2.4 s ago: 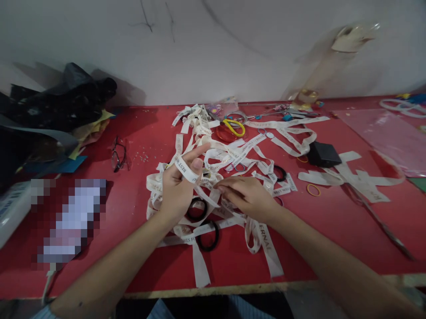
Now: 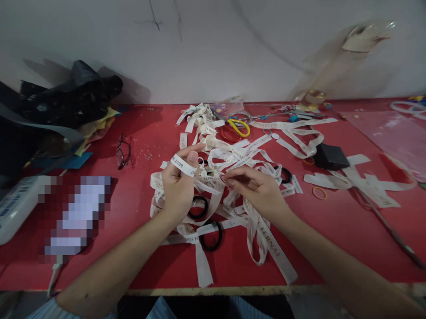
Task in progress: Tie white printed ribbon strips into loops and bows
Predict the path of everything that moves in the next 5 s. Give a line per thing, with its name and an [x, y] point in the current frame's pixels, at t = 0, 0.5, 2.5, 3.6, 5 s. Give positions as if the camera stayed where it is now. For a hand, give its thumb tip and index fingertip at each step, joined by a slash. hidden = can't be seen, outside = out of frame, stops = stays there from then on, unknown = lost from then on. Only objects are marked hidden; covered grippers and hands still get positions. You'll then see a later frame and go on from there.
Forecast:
white ribbon printed BEST WISHES: [191, 172] [190, 173] [200, 178] [212, 183] [216, 185]
white ribbon printed ETERNAL: [263, 234] [265, 232] [273, 236] stops
right hand: [228, 180]/[224, 178] [225, 184]/[223, 182] [220, 195]/[217, 193] [221, 194]/[221, 187] [229, 191]/[230, 190]

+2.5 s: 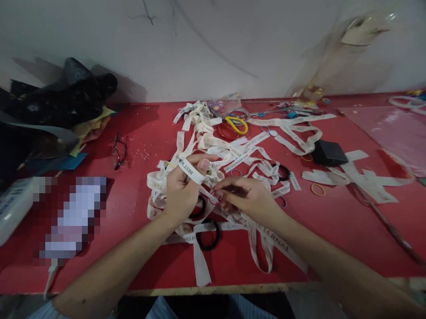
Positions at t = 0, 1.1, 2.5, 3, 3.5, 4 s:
white ribbon printed BEST WISHES: [197, 176] [209, 182] [212, 184] stops
right hand: [217, 193]/[215, 191] [218, 193]/[218, 185] [225, 189]/[227, 188] [223, 193]/[224, 192] stops

